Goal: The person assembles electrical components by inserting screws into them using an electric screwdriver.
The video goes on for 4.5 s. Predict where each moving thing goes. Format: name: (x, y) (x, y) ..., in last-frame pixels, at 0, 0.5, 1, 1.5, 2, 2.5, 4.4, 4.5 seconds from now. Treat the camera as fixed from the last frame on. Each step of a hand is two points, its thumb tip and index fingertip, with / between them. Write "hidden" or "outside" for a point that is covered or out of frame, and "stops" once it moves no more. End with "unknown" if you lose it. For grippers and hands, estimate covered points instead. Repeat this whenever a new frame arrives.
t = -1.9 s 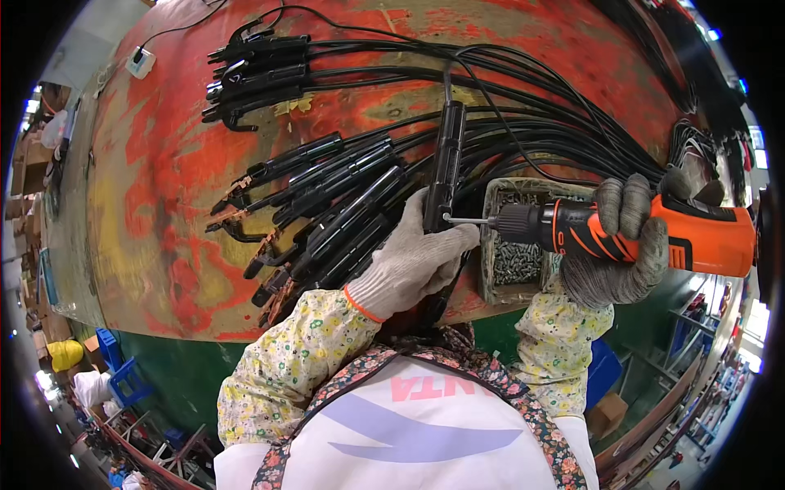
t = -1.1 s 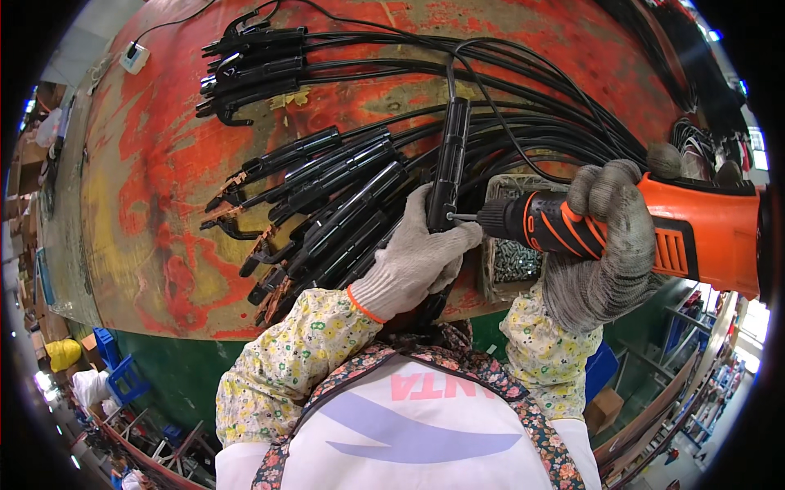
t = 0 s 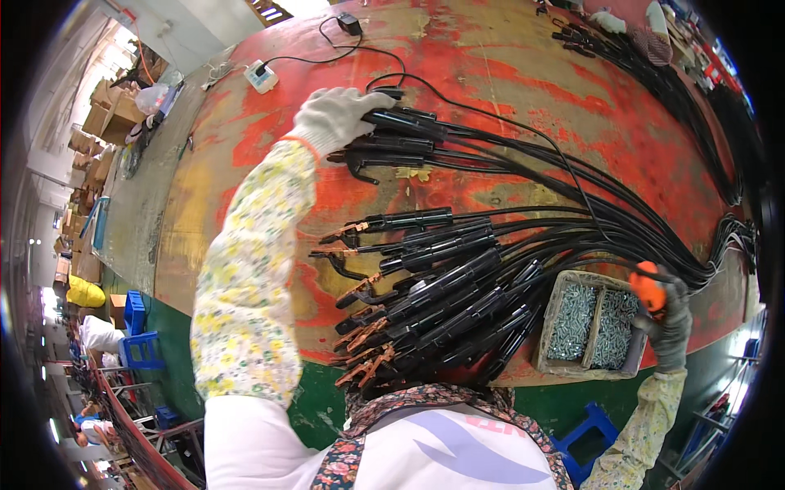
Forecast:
orange and black electric screwdriver: (650, 292) (614, 304) (623, 309) (623, 309) (623, 309) (623, 309) (676, 294) (675, 293)
black electrode holder with cable: (397, 222) (397, 222) (387, 192) (434, 238) (468, 240) (513, 235) (511, 271) (510, 271)
left hand: (374, 124)/(387, 98) (370, 236)/(379, 234) (339, 195)/(329, 185) (391, 258)/(382, 210) (455, 206)/(445, 169) (515, 223)/(525, 187) (537, 305)/(524, 274) (537, 305)/(523, 274)
right hand: (635, 317)/(669, 280) (642, 327)/(647, 308) (539, 295)/(514, 271) (526, 157)/(490, 151) (530, 137)/(520, 142) (554, 135)/(544, 142) (665, 280)/(689, 257) (665, 279)/(689, 257)

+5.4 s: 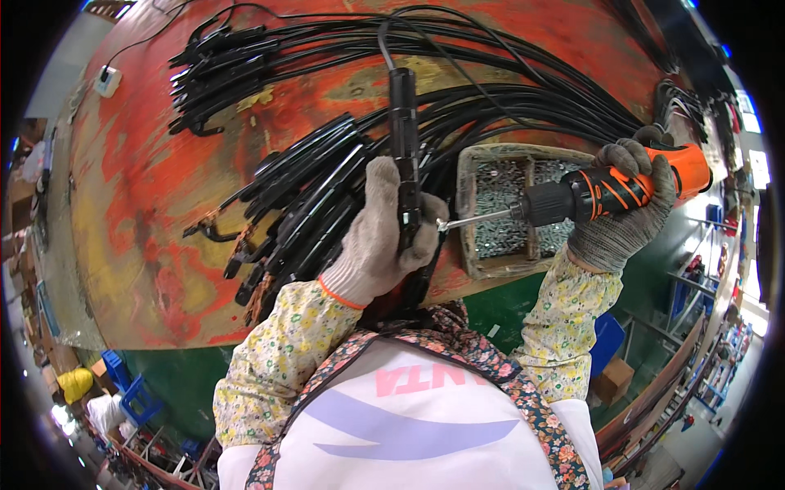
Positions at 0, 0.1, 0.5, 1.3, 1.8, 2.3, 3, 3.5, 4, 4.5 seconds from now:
orange and black electric screwdriver: (626, 187) (602, 181) (584, 181) (622, 253) (627, 171) (675, 217) (666, 226) (693, 246) (613, 180) (597, 173)
black electrode holder with cable: (407, 186) (409, 187) (406, 189) (413, 179) (408, 173) (398, 174) (399, 173) (398, 176) (409, 182) (410, 179)
left hand: (389, 165)/(443, 212) (378, 161)/(442, 210) (374, 170)/(432, 201) (385, 155)/(437, 203) (383, 154)/(420, 203) (433, 207)/(417, 168) (435, 212)/(411, 168) (439, 223)/(410, 174) (452, 224)/(419, 178) (452, 222)/(423, 181)
right hand: (667, 165)/(659, 136) (642, 155)/(636, 131) (618, 156)/(614, 130) (631, 238)/(633, 179) (631, 178)/(618, 163) (660, 193)/(682, 185) (654, 205)/(673, 206) (708, 237)/(714, 214) (656, 163)/(653, 133) (628, 150)/(631, 124)

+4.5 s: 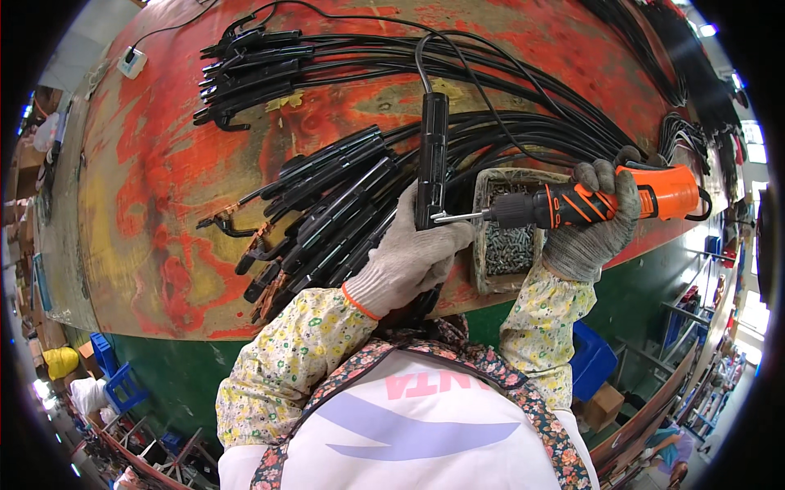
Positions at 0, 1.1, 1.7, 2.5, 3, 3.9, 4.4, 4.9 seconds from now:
orange and black electric screwdriver: (604, 200) (633, 267) (619, 248) (616, 263) (641, 261) (642, 260) (603, 237) (608, 237)
black electrode holder with cable: (430, 194) hidden hidden (424, 166) (418, 177) (433, 193) stops
left hand: (468, 237)/(442, 197) (484, 194)/(496, 173) (435, 147)/(473, 169) (399, 152)/(437, 178) (394, 154)/(438, 183) (457, 223)/(451, 211) (465, 242)/(440, 198) (463, 243)/(440, 202)
right hand: (632, 180)/(636, 156) (664, 252)/(657, 225) (650, 258)/(647, 242) (642, 270)/(643, 262) (666, 275)/(668, 266) (679, 255)/(678, 238) (629, 228)/(630, 210) (634, 225)/(634, 212)

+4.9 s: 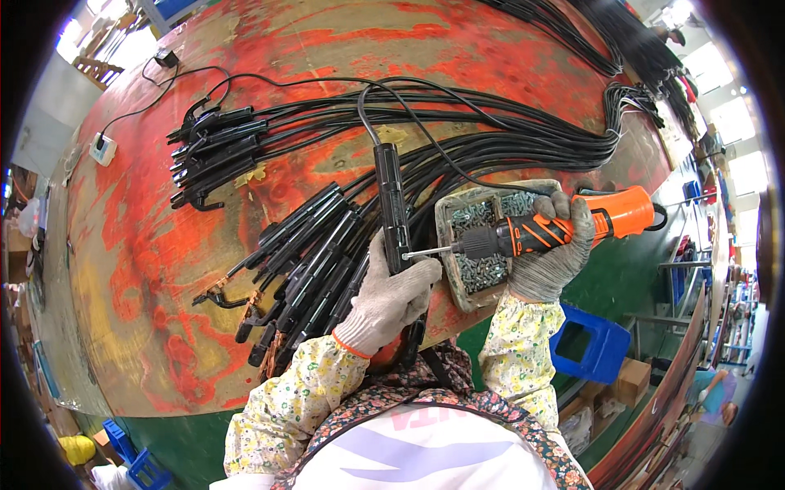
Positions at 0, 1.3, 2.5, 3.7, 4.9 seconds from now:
orange and black electric screwdriver: (567, 225) (449, 165) (509, 213) (537, 229) (537, 229)
black electrode holder with cable: (396, 233) hidden hidden (218, 206) (218, 206)
black electrode holder with cable: (275, 238) hidden hidden (273, 242) (360, 229)
left hand: (435, 271)/(407, 241) (382, 248)/(384, 231) (192, 198)/(191, 166) (229, 315)/(227, 307) (335, 227)/(322, 172)
right hand: (587, 205)/(585, 193) (371, 205)/(471, 126) (499, 223)/(489, 188) (531, 286)/(557, 263) (379, 95)/(369, 109)

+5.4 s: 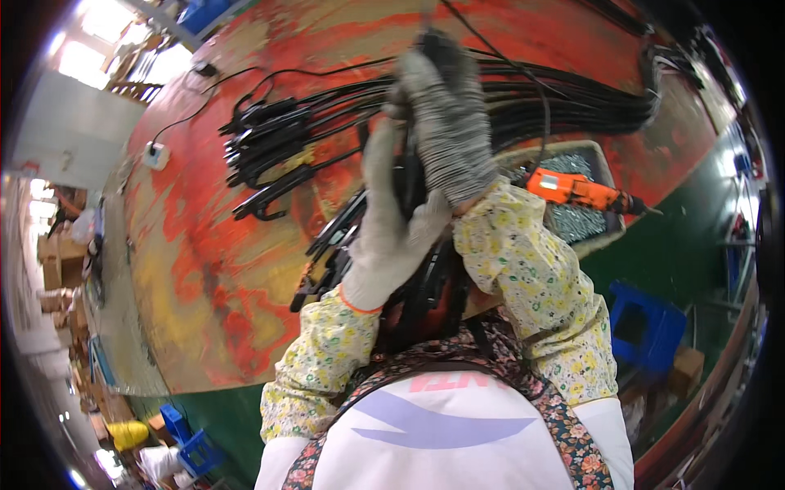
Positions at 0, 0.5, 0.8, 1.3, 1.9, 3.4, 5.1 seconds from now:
orange and black electric screwdriver: (581, 192) (570, 192) (584, 165) (632, 151) (644, 165) (598, 207) (677, 185)
black electrode holder with cable: (411, 178) (421, 197) (424, 192) (433, 194) (436, 197) (439, 206) (426, 196)
left hand: (449, 193)/(406, 126) (449, 215)/(439, 191) (437, 202)/(447, 193) (461, 214)/(454, 188) (468, 217)/(453, 195) (416, 187)/(459, 224) (456, 216)/(447, 193)
right hand: (420, 60)/(429, 44) (591, 216)/(577, 169) (592, 199)/(591, 149) (613, 142)/(624, 109) (631, 151)/(649, 127) (624, 190)/(630, 129) (658, 163)/(681, 145)

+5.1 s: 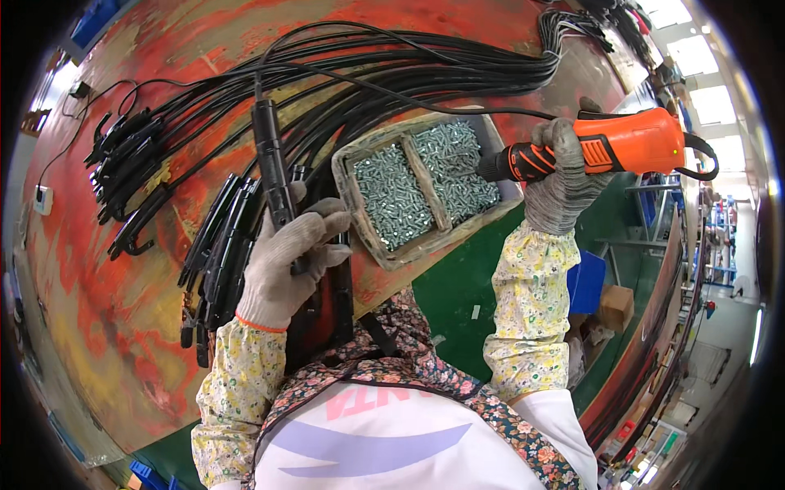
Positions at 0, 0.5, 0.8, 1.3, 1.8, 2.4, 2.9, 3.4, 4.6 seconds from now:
orange and black electric screwdriver: (589, 147) (581, 145) (589, 150) (594, 157) (481, 130) (450, 158) (456, 126) (605, 181) (433, 163)
black electrode holder with cable: (278, 200) (288, 193) (289, 193) (281, 202) (285, 201) (291, 198) (288, 198) (199, 214) (109, 247)
black electrode holder with cable: (208, 233) (208, 233) (208, 233) (208, 233) (208, 233) (208, 233) (208, 233) hidden (162, 258)
left hand: (314, 217)/(305, 190) (317, 227)/(304, 186) (320, 223)/(308, 181) (333, 223)/(311, 183) (339, 219)/(311, 193) (345, 217)/(316, 194) (342, 222)/(318, 185) (261, 239)/(255, 205) (131, 326)/(121, 329)
right hand: (562, 123)/(590, 102) (552, 125)/(578, 115) (571, 126)/(596, 120) (624, 133)/(623, 94) (468, 104)/(484, 30) (342, 136)/(363, 50) (384, 73)/(369, 57) (601, 248)/(599, 109) (288, 242)/(258, 232)

